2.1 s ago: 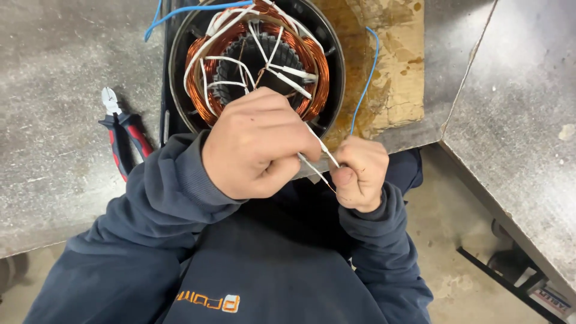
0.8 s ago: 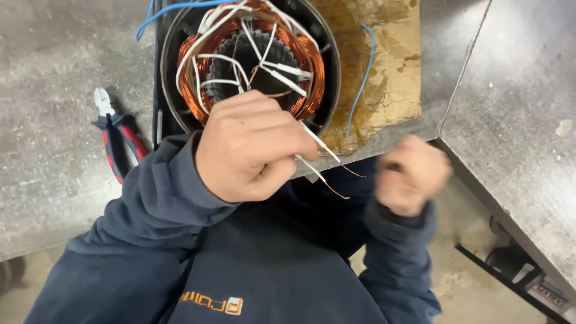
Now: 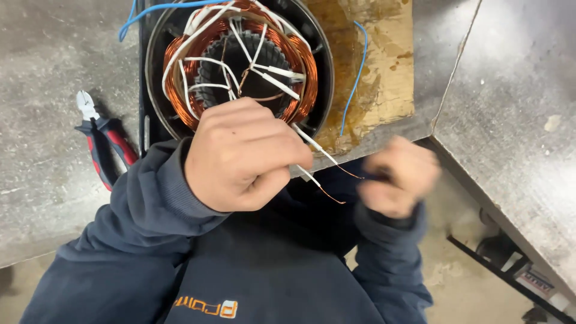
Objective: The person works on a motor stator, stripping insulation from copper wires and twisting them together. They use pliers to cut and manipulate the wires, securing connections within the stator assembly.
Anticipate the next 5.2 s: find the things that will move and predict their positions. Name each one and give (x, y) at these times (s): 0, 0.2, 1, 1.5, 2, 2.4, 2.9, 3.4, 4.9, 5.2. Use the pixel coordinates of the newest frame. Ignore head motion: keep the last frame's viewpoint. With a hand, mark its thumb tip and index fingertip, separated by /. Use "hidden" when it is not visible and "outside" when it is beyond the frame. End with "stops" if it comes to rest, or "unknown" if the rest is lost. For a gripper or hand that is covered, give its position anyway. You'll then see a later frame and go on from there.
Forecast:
small red-handled pliers: hidden (329, 166) (361, 149) (371, 118) (373, 113) stops
short white insulating sleeve: (309, 140) (302, 140) (315, 154) (312, 158) (313, 153) (314, 150) (315, 147) (320, 128) (313, 131) (314, 131)
white-sleeved copper wire lead: (329, 157) (321, 161) (330, 167) (327, 172) (325, 175) (336, 175) (338, 165) (341, 126) (331, 129) (333, 130)
white-sleeved copper wire lead: (312, 178) (310, 179) (311, 185) (309, 190) (314, 191) (315, 191) (313, 182) (322, 175) (291, 159) (290, 158)
left hand: (281, 160)/(299, 159) (284, 164)/(299, 162) (283, 165)/(304, 164) (276, 164)/(302, 161) (310, 174)/(329, 157) (314, 174)/(330, 157) (311, 222)/(307, 203) (303, 174)/(302, 152) (289, 158)/(286, 152) (287, 159)/(285, 152)
right hand: (378, 200)/(375, 164) (309, 171)/(330, 155) (345, 143)/(363, 149) (360, 129)/(367, 121) (314, 182)/(333, 172) (399, 203)/(419, 192) (319, 150)/(331, 143) (318, 134)/(323, 122) (307, 133)/(315, 121) (308, 135)/(316, 121)

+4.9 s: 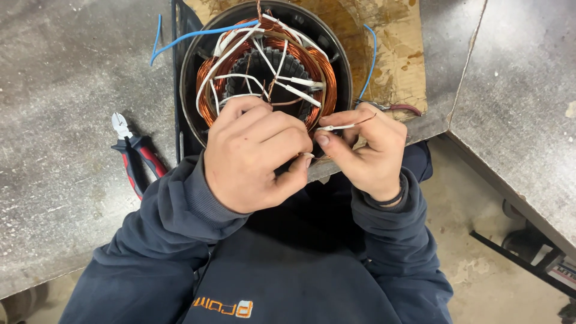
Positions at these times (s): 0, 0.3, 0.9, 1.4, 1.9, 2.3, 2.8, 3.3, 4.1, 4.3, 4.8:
short white insulating sleeve: (326, 129) (326, 129) (326, 129) (328, 131) (345, 134) (329, 134) (331, 133) (332, 134) (336, 128) (337, 127) (341, 121)
white-sleeved copper wire lead: (343, 127) (345, 128) (348, 126) (349, 131) (358, 134) (352, 137) (353, 139) (360, 145) (365, 129) (361, 133) (366, 119)
right hand: (320, 132)/(327, 119) (320, 133)/(329, 120) (323, 133)/(330, 121) (323, 134)/(330, 123) (338, 134)/(345, 124) (324, 137)/(331, 126) (323, 131)/(336, 124) (328, 131)/(342, 129) (325, 132)/(338, 131) (326, 127)/(335, 129) (325, 131)/(334, 125)

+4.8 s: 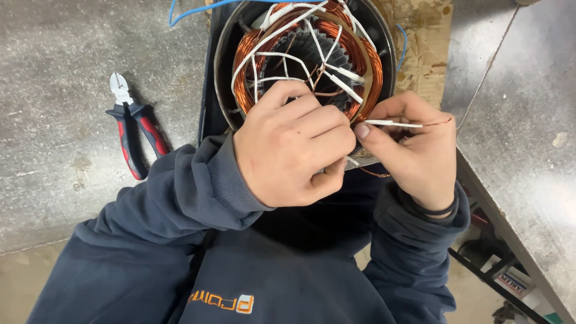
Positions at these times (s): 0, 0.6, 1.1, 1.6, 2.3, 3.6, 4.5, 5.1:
short white insulating sleeve: (379, 122) (373, 131) (367, 131) (361, 130) (364, 130) (370, 134) (382, 139) (382, 139)
white-sleeved copper wire lead: (407, 125) (402, 142) (399, 145) (403, 140) (407, 134) (390, 144) (406, 150) (406, 150)
white-sleeved copper wire lead: (353, 162) (355, 163) (355, 163) (363, 162) (364, 160) (319, 182) (329, 175) (336, 177)
left hand: (339, 157)/(339, 146) (340, 157)/(341, 145) (340, 160)/(342, 148) (348, 158)/(349, 144) (349, 160)/(347, 146) (338, 171)/(345, 159) (347, 183)/(341, 167) (343, 180)/(349, 167)
right hand: (359, 130)/(370, 125) (360, 136)/(370, 125) (365, 132)/(380, 130) (371, 132)/(380, 125) (373, 126)/(388, 120) (360, 145)/(384, 131) (315, 167)/(336, 160) (322, 170)/(339, 161)

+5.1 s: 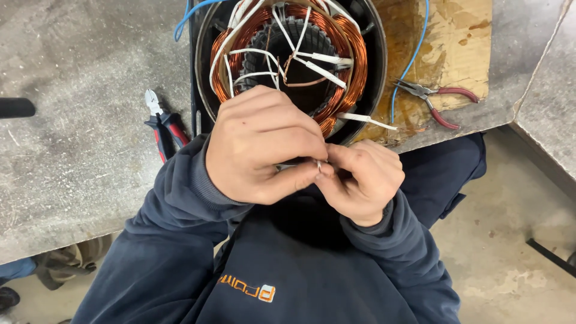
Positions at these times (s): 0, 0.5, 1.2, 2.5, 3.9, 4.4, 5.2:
short white insulating sleeve: (356, 117) (356, 117) (356, 117) (361, 117) hidden hidden (340, 129)
white-sleeved copper wire lead: (383, 124) (383, 124) (383, 124) (387, 117) (359, 138) (352, 138) (363, 136)
white-sleeved copper wire lead: (319, 166) (341, 143) (338, 132) (337, 131) (336, 124) (333, 123) (329, 164)
left hand: (319, 168)/(317, 154) (340, 155)/(326, 138) (336, 145)/(317, 137) (336, 146)/(314, 138) (331, 149)/(316, 135) (332, 151)/(317, 135) (329, 161)/(318, 148)
right hand: (314, 160)/(328, 149) (310, 169)/(328, 169) (314, 166)/(322, 158) (357, 125)/(379, 100) (355, 115)/(367, 120) (354, 119)/(365, 117) (353, 130)/(364, 122)

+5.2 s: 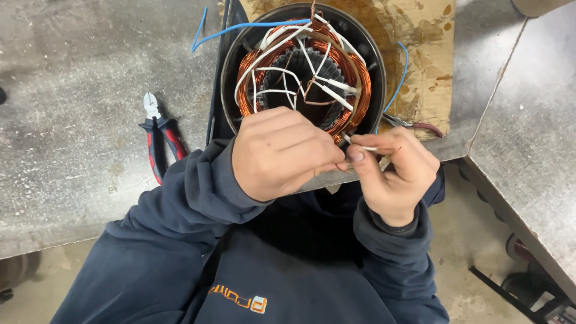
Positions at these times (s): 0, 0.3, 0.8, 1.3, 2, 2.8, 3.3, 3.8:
short white insulating sleeve: (348, 140) (351, 137) (351, 135) (350, 138) (433, 86) (415, 122) stops
white-sleeved copper wire lead: (367, 148) (373, 145) (379, 138) (374, 149) (367, 147) (375, 154) (394, 162) (390, 157)
white-sleeved copper wire lead: (342, 167) (339, 170) (329, 168) (331, 165) (332, 167) (341, 169) stops
left hand: (341, 165)/(334, 152) (338, 175)/(335, 164) (334, 176)/(342, 164) (324, 179)/(334, 167) (325, 179)/(339, 164) stops
right hand: (353, 144)/(363, 137) (355, 140)/(366, 132) (358, 135)/(368, 128) (353, 144)/(361, 134) (453, 95)/(457, 87) (354, 147)/(361, 138) (371, 150)/(382, 142) (387, 152)/(393, 144)

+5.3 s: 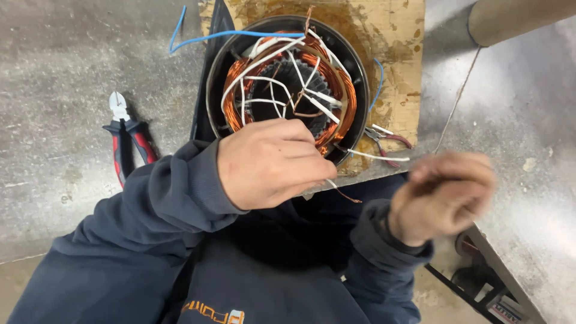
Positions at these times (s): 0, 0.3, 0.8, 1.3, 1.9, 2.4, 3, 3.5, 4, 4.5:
red and black diagonal cutters: (125, 132) (125, 132) (125, 132) (125, 132) (144, 157) (179, 223) (420, 254) (410, 191) (395, 182) (396, 181)
white-sleeved copper wire lead: (383, 158) (378, 158) (378, 169) (404, 171) (383, 139) (383, 139) (383, 139) (382, 146) (386, 153) (387, 152)
white-sleeved copper wire lead: (331, 184) (332, 184) (352, 195) (350, 196) (333, 186) stops
left hand: (319, 183)/(329, 173) (316, 184)/(329, 174) (331, 201)/(332, 190) (325, 212)/(331, 198) (172, 176)/(121, 125) (195, 251)/(160, 196) (331, 220)/(348, 209) (366, 174)/(379, 155) (358, 170)/(368, 158) (354, 168)/(371, 158)
right hand: (475, 195)/(452, 167) (394, 157)/(376, 148) (433, 193)/(405, 179) (441, 189)/(414, 166) (357, 226)/(350, 219) (315, 259)/(310, 244) (382, 246)/(406, 212) (401, 195)/(426, 163) (395, 189)/(414, 151) (396, 183)/(417, 156)

